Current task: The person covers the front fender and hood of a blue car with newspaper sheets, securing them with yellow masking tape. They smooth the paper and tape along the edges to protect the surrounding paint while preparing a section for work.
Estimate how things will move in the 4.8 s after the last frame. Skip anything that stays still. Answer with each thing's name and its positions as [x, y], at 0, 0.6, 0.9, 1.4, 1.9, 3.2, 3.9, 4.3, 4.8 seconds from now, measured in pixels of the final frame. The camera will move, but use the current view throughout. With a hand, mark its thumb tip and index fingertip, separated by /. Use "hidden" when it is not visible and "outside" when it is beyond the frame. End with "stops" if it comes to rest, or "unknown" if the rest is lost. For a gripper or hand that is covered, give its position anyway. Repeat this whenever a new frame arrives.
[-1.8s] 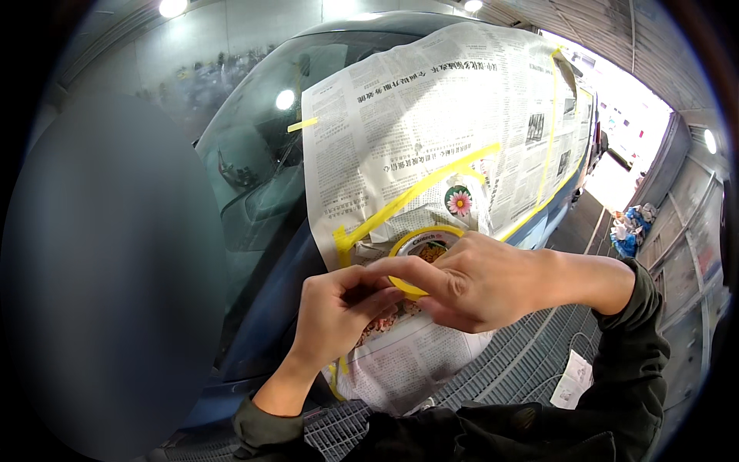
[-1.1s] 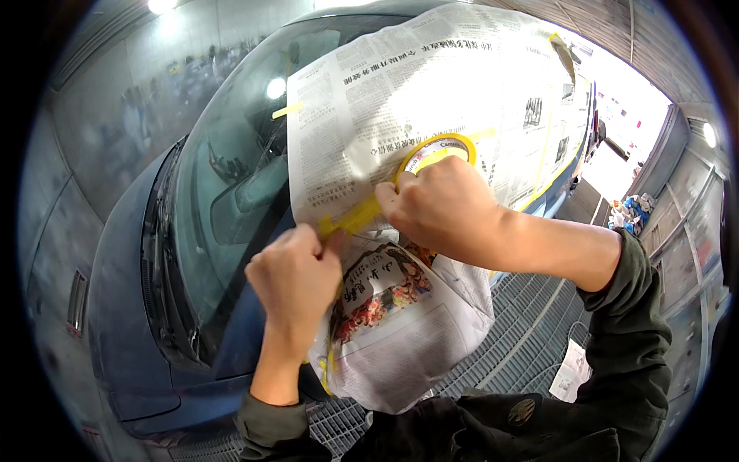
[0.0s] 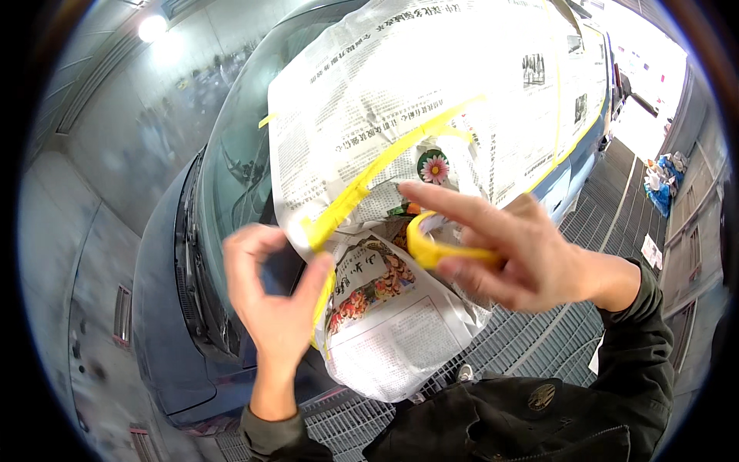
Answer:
yellow masking tape roll: [453, 243] [492, 285] [569, 204] [565, 215] [562, 215] [526, 266] [549, 230] [537, 231] [545, 235]
short yellow tape strip: hidden [476, 340] [397, 273] [367, 232] [346, 214] [355, 217] hidden hidden hidden
short yellow tape strip: hidden hidden hidden hidden hidden [531, 315] [348, 229] stops
left hand: [332, 266]/[289, 230] [431, 373]/[430, 371] [353, 304]/[353, 303] [337, 244]/[332, 240] [332, 231]/[320, 228] [499, 347]/[502, 338] [339, 233]/[330, 239] [343, 233]/[319, 237] [335, 239]/[320, 244]
right hand: [453, 268]/[413, 204] [488, 339]/[474, 325] [604, 193]/[577, 198] [596, 199]/[577, 206] [593, 200]/[576, 207] [521, 321]/[509, 298] [574, 214]/[557, 224] [563, 218]/[546, 227] [574, 219]/[557, 228]

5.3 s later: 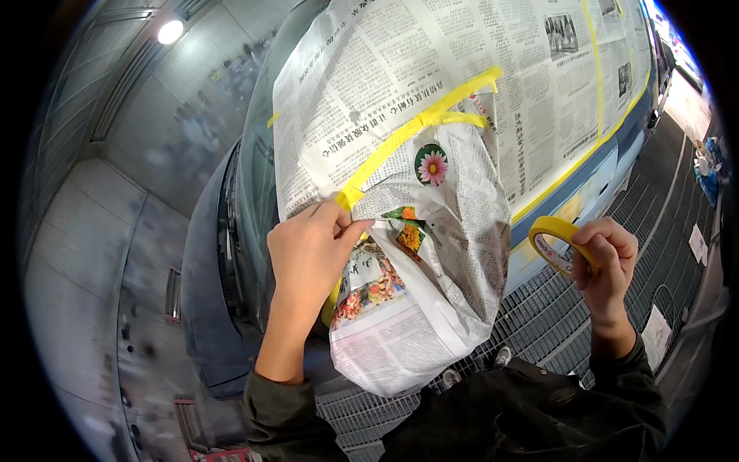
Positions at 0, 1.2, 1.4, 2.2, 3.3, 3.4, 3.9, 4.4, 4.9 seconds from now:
yellow masking tape roll: [562, 247] [593, 248] [588, 248] [594, 240] [583, 272] [585, 276] [565, 321] [560, 348] [597, 385]
short yellow tape strip: hidden [439, 352] [358, 241] [354, 230] stops
left hand: [365, 227]/[339, 227] [395, 333]/[390, 342] [346, 245]/[338, 251] [342, 231]/[312, 246] [320, 266]/[303, 279] [319, 273]/[305, 285] [353, 329]/[352, 315] [349, 355]/[355, 326] [379, 366]/[336, 344]
right hand: [596, 234]/[575, 243] [628, 241]/[601, 241] [630, 223]/[605, 227] [629, 229]/[607, 230] [622, 259]/[599, 255] [625, 259]/[602, 255] [598, 317]/[592, 276] [591, 342]/[580, 315] [621, 379]/[616, 362]

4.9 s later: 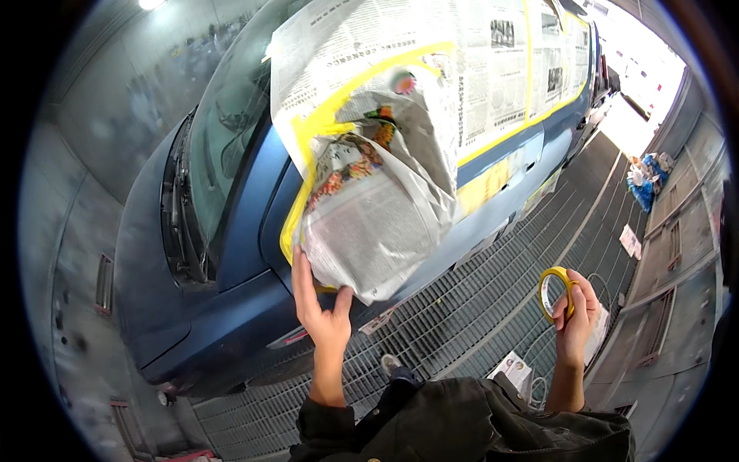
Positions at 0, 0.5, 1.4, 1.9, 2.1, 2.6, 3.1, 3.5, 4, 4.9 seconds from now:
yellow masking tape roll: [557, 296] [513, 344] [333, 369] [341, 366] [348, 364] [355, 355] [339, 368] [334, 388] [352, 420] outside
left hand: [343, 282]/[300, 254] [439, 348]/[419, 331] [319, 347]/[320, 337] [322, 185]/[315, 154] [328, 189]/[324, 158] [320, 225]/[319, 202] [291, 292]/[287, 272] [296, 317]/[293, 297] [318, 376]/[323, 362] outside
right hand: [578, 285]/[568, 271] [521, 349]/[521, 319] [333, 373]/[336, 345] [345, 372]/[340, 355] [351, 370]/[345, 355] [358, 359]/[357, 340] [341, 370]/[338, 353] [333, 394]/[330, 381] [350, 426]/[348, 412] outside

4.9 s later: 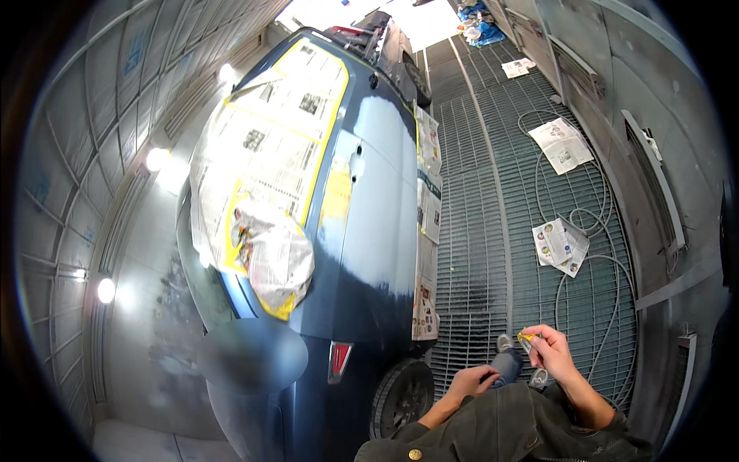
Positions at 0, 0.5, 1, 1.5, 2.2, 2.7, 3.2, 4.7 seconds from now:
yellow masking tape roll: [528, 342] [542, 270] [560, 228] [553, 224] [564, 232] [561, 229] [557, 230] [574, 213]
left hand: [497, 376]/[497, 372] [508, 304]/[497, 311] [521, 268]/[520, 280] [547, 220]/[547, 222] [549, 229]/[555, 232] [547, 237]/[558, 234] [556, 225]/[550, 227] [553, 294]/[554, 298]
right hand: [532, 338]/[522, 335] [545, 266]/[536, 263] [561, 224]/[551, 225] [561, 219]/[544, 206] [569, 227]/[550, 216] [567, 219]/[547, 212] [562, 226]/[545, 220] [575, 213]/[570, 229]

